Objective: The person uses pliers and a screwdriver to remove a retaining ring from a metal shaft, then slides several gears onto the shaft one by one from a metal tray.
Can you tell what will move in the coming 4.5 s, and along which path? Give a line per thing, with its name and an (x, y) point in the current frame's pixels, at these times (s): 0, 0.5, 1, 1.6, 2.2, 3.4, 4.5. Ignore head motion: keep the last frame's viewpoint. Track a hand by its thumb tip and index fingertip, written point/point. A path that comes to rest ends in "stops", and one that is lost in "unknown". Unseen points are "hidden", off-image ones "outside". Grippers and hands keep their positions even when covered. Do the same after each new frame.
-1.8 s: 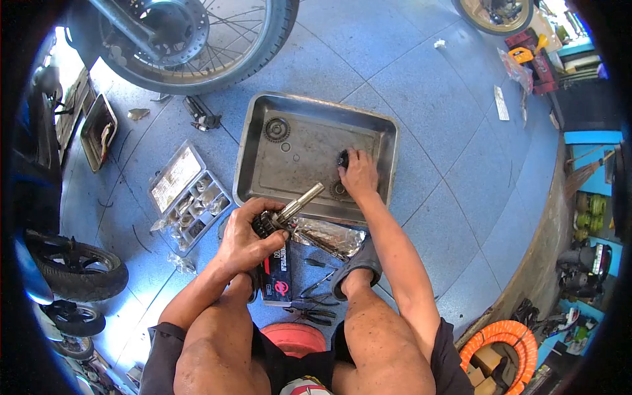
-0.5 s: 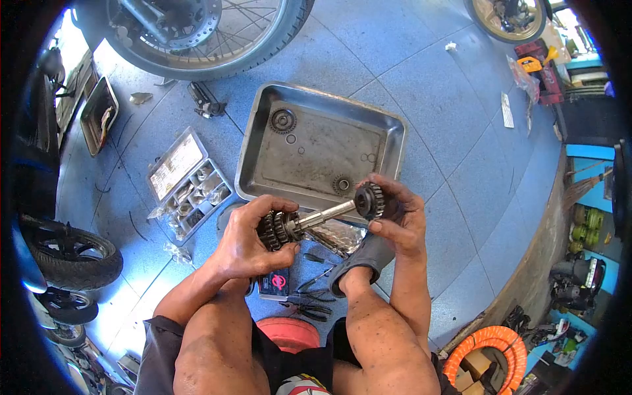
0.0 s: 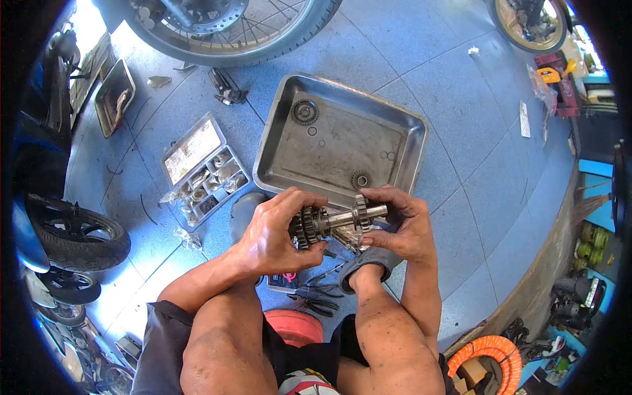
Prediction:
metal transmission shaft with gear cluster: (331, 221) (332, 221) (323, 225) (328, 231) (336, 242) (331, 253) (328, 251)
steel gear with collar: (361, 214) (358, 215) (410, 201) (374, 229) (339, 242) (334, 254) (330, 251)
left hand: (318, 244)/(324, 203) (316, 241)/(320, 208) (307, 244)/(312, 210) (317, 248)/(323, 211) (325, 264)/(333, 221) (318, 270)/(323, 234) (312, 272)/(319, 234)
right hand: (359, 246)/(362, 194) (355, 245)/(358, 195) (412, 225)/(403, 175) (368, 242)/(374, 199) (350, 267)/(349, 233) (339, 277)/(332, 227) (334, 274)/(336, 232)

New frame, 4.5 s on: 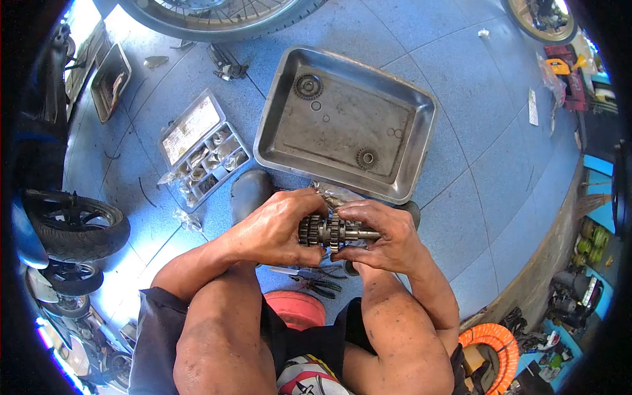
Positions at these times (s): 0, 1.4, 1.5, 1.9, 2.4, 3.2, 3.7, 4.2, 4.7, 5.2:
metal transmission shaft with gear cluster: (334, 232) (327, 198) (331, 201) (332, 208) (334, 206) (332, 213) (323, 215) (334, 209) (331, 206) (302, 181)
steel gear with collar: (336, 232) (332, 201) (336, 204) (338, 209) (337, 207) (362, 209) (380, 211) (422, 192) (420, 189) (394, 143)
flat steel gear: (367, 158) (367, 158) (366, 158) (379, 160) (390, 187) (364, 157) stops
left hand: (316, 255)/(324, 214) (326, 228)/(324, 190) (331, 229)/(328, 189) (329, 236)/(328, 194) (331, 235)/(329, 194) (316, 236)/(322, 186) (306, 237)/(320, 187) (318, 235)/(328, 199) (322, 237)/(329, 197) (301, 210)/(297, 175)
right hand: (340, 257)/(342, 211) (358, 171)/(370, 150) (358, 168)/(371, 150) (385, 160)/(379, 152) (414, 190)/(382, 163) (378, 179)/(379, 149) (370, 233)/(369, 192) (430, 188)/(399, 162) (436, 178)/(387, 168) (379, 142)/(388, 133)

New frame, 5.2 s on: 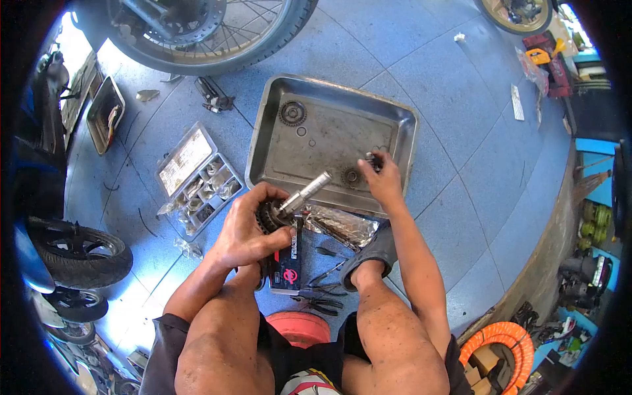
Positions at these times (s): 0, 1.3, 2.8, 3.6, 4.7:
metal transmission shaft with gear cluster: (288, 205) (293, 200) (369, 232) (345, 231) (347, 228)
steel gear with collar: (374, 161) (360, 142) stops
flat steel gear: (352, 177) (355, 176) (393, 221) (368, 220) (342, 228)
left hand: (290, 233)/(284, 200) (295, 224)/(284, 196) (362, 273)/(357, 215) (334, 258)/(324, 214) (333, 256)/(312, 213)
right hand: (363, 160)/(371, 151) (347, 185)/(362, 167) (403, 243)/(387, 202) (381, 247)/(369, 201) (349, 247)/(346, 213)

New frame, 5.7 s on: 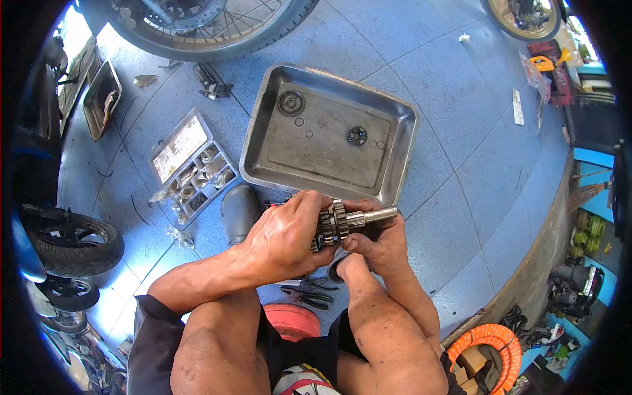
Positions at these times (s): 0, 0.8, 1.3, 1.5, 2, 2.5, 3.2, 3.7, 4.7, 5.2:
metal transmission shaft with gear cluster: (346, 222) (313, 197) (308, 200) (313, 205) (320, 213) (331, 218) (332, 213) (326, 220) (314, 194) (317, 205)
steel gear with collar: (357, 135) (357, 135) (359, 144) (378, 178) (377, 194) (351, 216) (335, 212) (326, 221) (342, 162) (342, 162)
flat steel gear: (339, 222) (307, 201) (302, 203) (304, 209) (312, 215) (321, 222) (319, 217) (309, 222) (310, 201) (311, 208)
left hand: (330, 247)/(325, 203) (326, 233)/(311, 176) (316, 234)/(300, 178) (315, 238)/(304, 182) (321, 243)/(314, 185) (327, 251)/(323, 193) (333, 249)/(328, 190) (318, 252)/(319, 192) (325, 229)/(313, 178) (330, 240)/(314, 185)
right hand: (340, 248)/(344, 204) (364, 154)/(374, 140) (359, 149)/(358, 132) (395, 192)/(372, 155) (378, 227)/(378, 170) (356, 245)/(354, 191) (345, 242)/(343, 191) (329, 251)/(334, 191) (381, 146)/(386, 138) (375, 140)/(379, 133)

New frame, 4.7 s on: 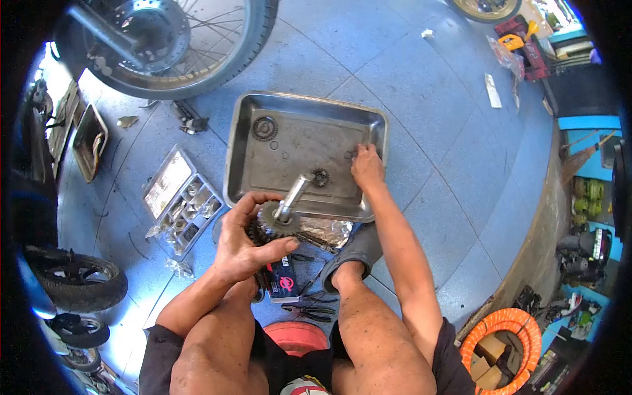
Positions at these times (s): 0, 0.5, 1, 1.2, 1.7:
metal transmission shaft with gear cluster: (282, 212) (286, 222) (285, 225) (287, 226) (281, 227)
flat steel gear: (279, 219) (281, 226) (280, 228) (280, 230) (272, 231)
thin metal ring washer: (357, 154) (345, 147) (312, 199) (303, 215) (285, 224)
left hand: (296, 243)/(281, 198) (300, 252)/(282, 204) (296, 254)/(279, 204) stops
right hand: (357, 156)/(360, 147) (343, 151)/(346, 144) (317, 217)/(324, 204) (312, 236)/(324, 222) (295, 240)/(320, 191)

